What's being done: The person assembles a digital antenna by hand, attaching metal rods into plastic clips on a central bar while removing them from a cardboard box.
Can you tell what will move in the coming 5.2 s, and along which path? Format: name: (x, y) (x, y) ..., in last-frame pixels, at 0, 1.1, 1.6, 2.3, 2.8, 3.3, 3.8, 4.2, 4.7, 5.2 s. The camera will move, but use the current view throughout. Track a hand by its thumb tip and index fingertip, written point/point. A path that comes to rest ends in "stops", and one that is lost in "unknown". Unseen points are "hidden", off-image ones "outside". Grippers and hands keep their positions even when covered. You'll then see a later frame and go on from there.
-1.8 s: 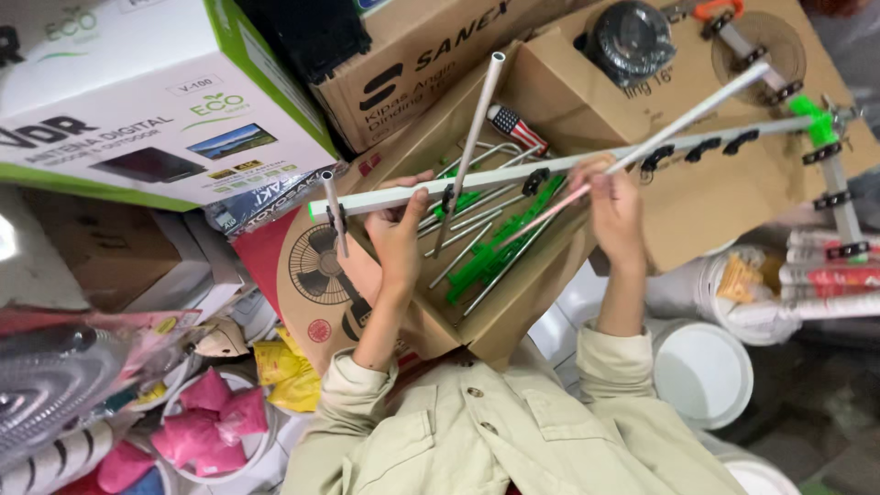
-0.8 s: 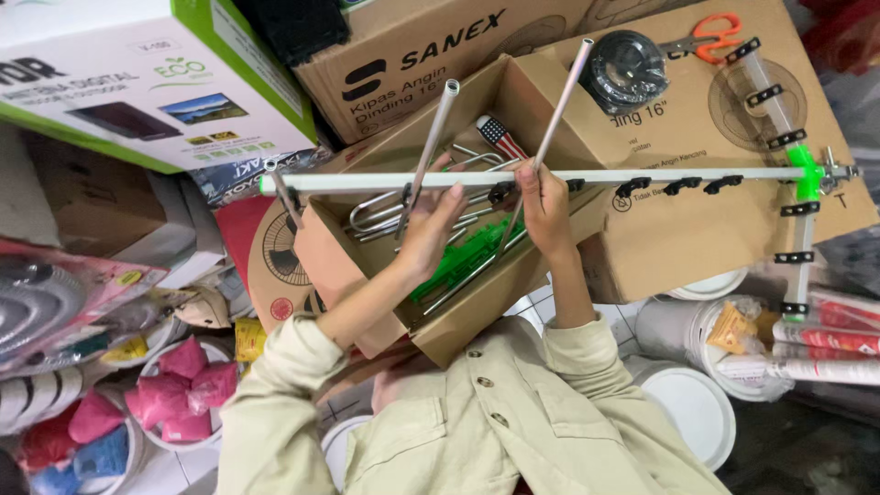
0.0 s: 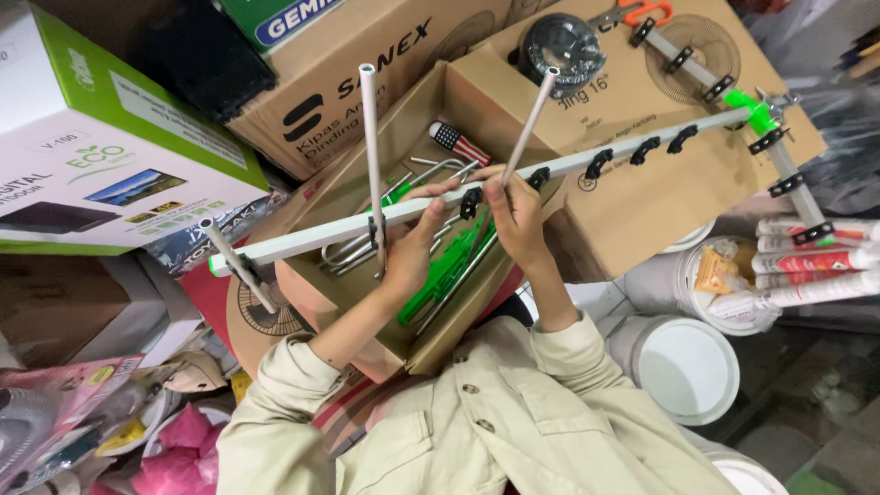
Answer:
silver antenna boom with black clips and green fittings: (533, 170) (495, 182) stops
straight aluminium rod: (513, 162) (552, 164) (494, 167) (488, 170) (486, 173) (482, 172) (489, 167) (492, 161) (487, 154) (488, 151)
left hand: (438, 205)/(444, 192) (440, 204)/(448, 186) (437, 204)/(444, 186) (437, 204)/(443, 187) (437, 205)/(443, 189) (443, 208)/(432, 178) (463, 229)/(433, 180) (473, 233)/(438, 188) (470, 231)/(442, 188) (470, 231)/(448, 185)
right hand: (492, 184)/(483, 190) (502, 201)/(502, 170) (477, 195)/(479, 170) (461, 206)/(460, 183) (463, 212)/(460, 183) (458, 207)/(458, 185) (464, 203)/(467, 182) (466, 203)/(466, 187) (463, 198)/(460, 190) (462, 197)/(459, 189)

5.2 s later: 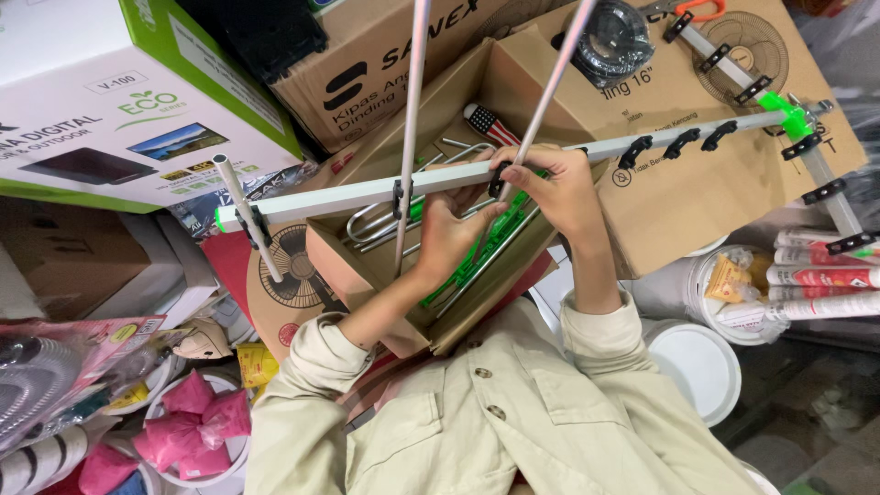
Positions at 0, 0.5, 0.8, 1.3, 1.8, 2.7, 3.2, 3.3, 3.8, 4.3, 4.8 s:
straight aluminium rod: (535, 127) (548, 134) (616, 126) (639, 110) (616, 96) (610, 83) (600, 85) (599, 85) (584, 86) stops
left hand: (504, 209)/(486, 160) (474, 184)/(471, 170) (474, 183)/(474, 167) (467, 177)/(471, 162) (468, 179)/(472, 164) (471, 182)/(475, 167) (472, 183)/(476, 167) (472, 183)/(476, 168) (470, 184)/(475, 169) (466, 184)/(470, 169) (463, 184)/(466, 171)
right hand: (503, 171)/(499, 164) (531, 167)/(517, 165) (605, 143)/(576, 146) (623, 118)/(621, 88) (587, 122)/(605, 87) (593, 103)/(606, 68) (589, 106)/(593, 59) (587, 106)/(588, 60) (554, 121)/(544, 103) (529, 157)/(520, 141) (528, 160)/(520, 146)

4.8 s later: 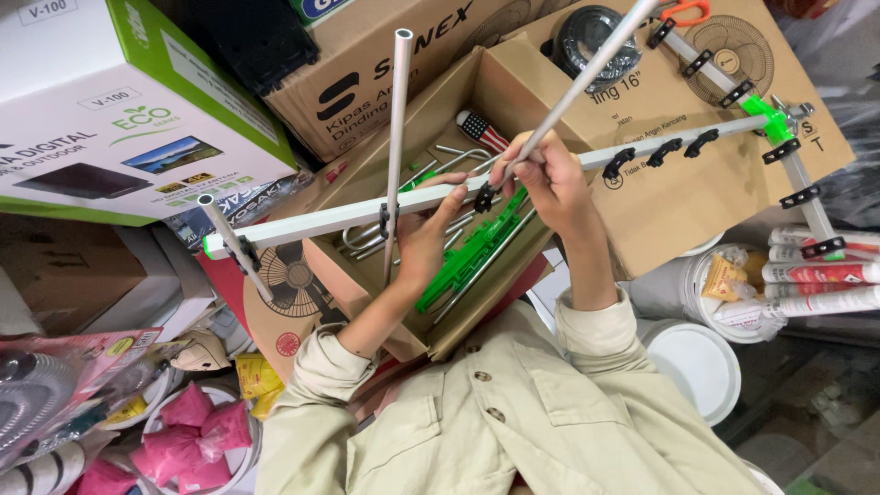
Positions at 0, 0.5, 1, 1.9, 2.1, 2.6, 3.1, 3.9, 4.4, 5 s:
straight aluminium rod: (571, 95) (552, 96) (543, 95) (562, 92) (570, 94) (541, 95) (533, 92) (562, 93) (557, 94) (551, 92)
right hand: (521, 166)/(514, 152) (508, 160)/(513, 150) (492, 175)/(505, 162) (510, 174)/(509, 166) (504, 175)/(507, 168) (504, 160)/(498, 156) (511, 154)/(496, 167) (503, 176)/(501, 165) (491, 199)/(485, 162) (539, 188)/(515, 135)

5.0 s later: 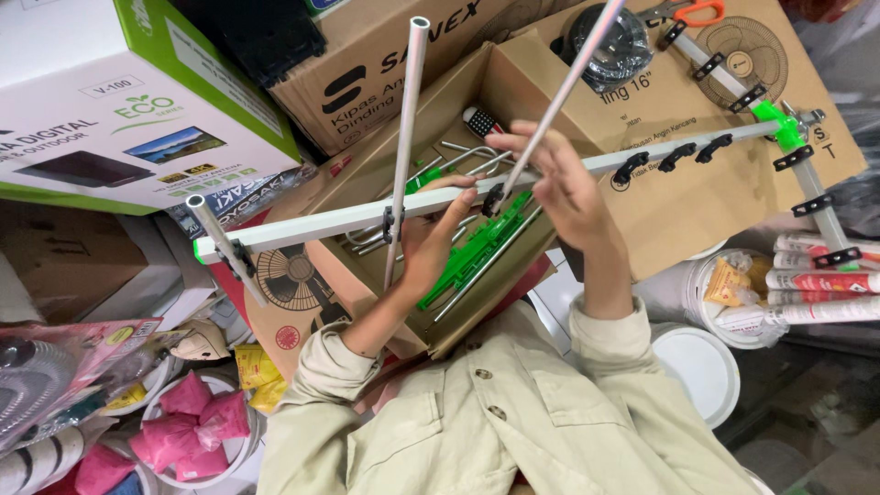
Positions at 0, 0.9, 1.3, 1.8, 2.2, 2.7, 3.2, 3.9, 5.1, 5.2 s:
straight aluminium rod: (564, 91) (580, 92) (577, 90) (549, 90) (561, 85) (550, 93) (582, 92) (602, 93) (551, 92) (554, 94)
right hand: (548, 190)/(525, 134) (519, 184)/(504, 160) (509, 182)/(512, 163) (512, 156)/(493, 141) (501, 165)/(505, 154) (516, 189)/(493, 151) (533, 144)/(536, 132) (518, 180)/(513, 154) (559, 147)/(544, 86) (584, 110)/(550, 47)

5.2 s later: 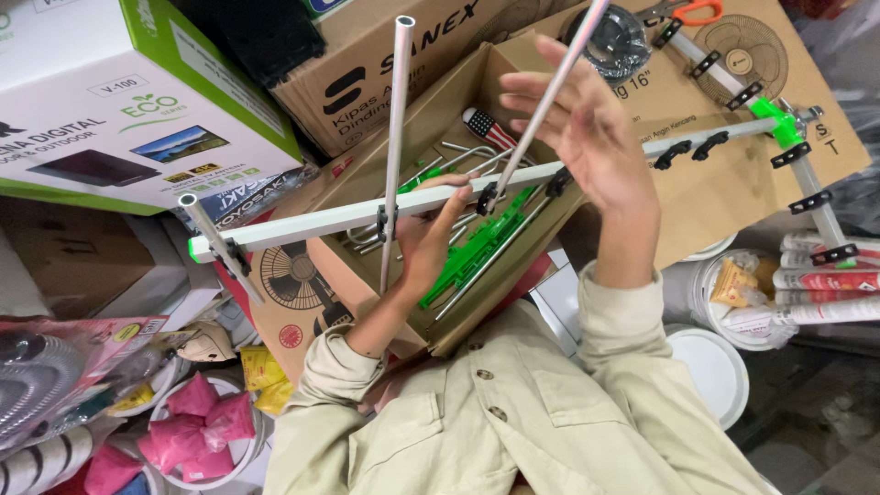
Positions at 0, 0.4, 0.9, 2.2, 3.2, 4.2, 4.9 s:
straight aluminium rod: (551, 94) (576, 90) (590, 94) (590, 95) (567, 93) (577, 92) (580, 91)
right hand: (582, 109)/(547, 48) (551, 115)/(537, 110) (540, 145)/(533, 134) (501, 184)/(506, 169) (505, 183)/(502, 170) (525, 153)/(524, 147) (518, 168)/(518, 151)

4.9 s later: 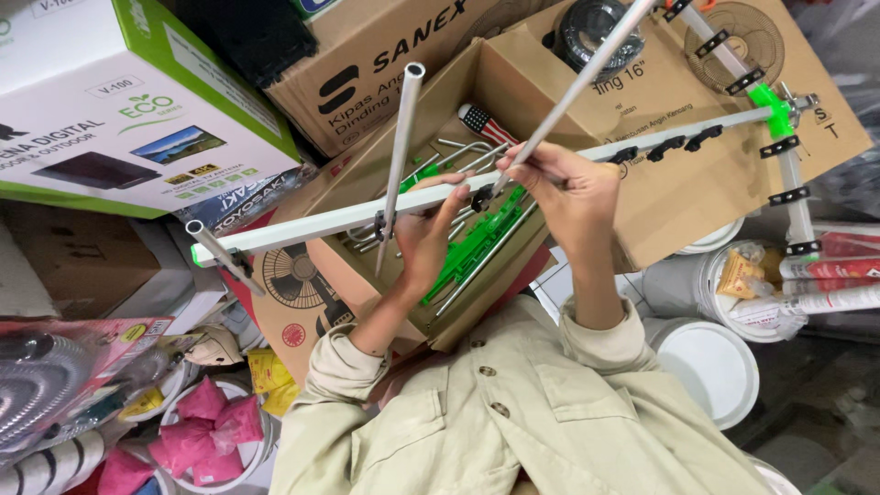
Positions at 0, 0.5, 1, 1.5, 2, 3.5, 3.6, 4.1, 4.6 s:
straight aluminium rod: (577, 87) (561, 88) (560, 89) (565, 89) (532, 92) (551, 86) (549, 83) stops
right hand: (516, 164)/(516, 147) (507, 167)/(513, 151) (506, 167)/(511, 150) (500, 182)/(496, 165) (498, 176)/(497, 158) (530, 124)/(507, 99) (518, 123)/(509, 117) (548, 108)/(521, 73) (538, 125)/(514, 98)

